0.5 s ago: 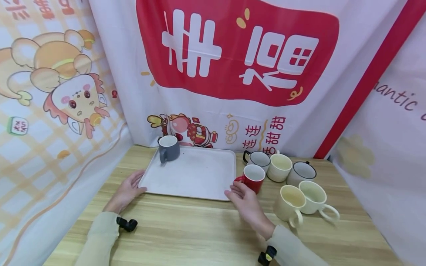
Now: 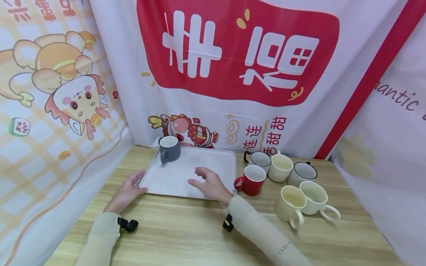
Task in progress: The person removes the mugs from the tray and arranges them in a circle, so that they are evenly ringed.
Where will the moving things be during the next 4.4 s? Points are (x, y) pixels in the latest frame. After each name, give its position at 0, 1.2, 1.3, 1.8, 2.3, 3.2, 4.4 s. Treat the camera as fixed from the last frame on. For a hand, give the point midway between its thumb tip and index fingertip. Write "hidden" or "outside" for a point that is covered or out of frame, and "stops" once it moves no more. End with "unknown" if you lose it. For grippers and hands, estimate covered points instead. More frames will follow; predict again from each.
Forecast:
gray mug with white interior: (170, 149) (170, 149) (170, 148) (164, 162) (184, 180) (256, 199) (264, 201)
right hand: (188, 173) (159, 160) (159, 161) (163, 168) (186, 182) (255, 209) (260, 211)

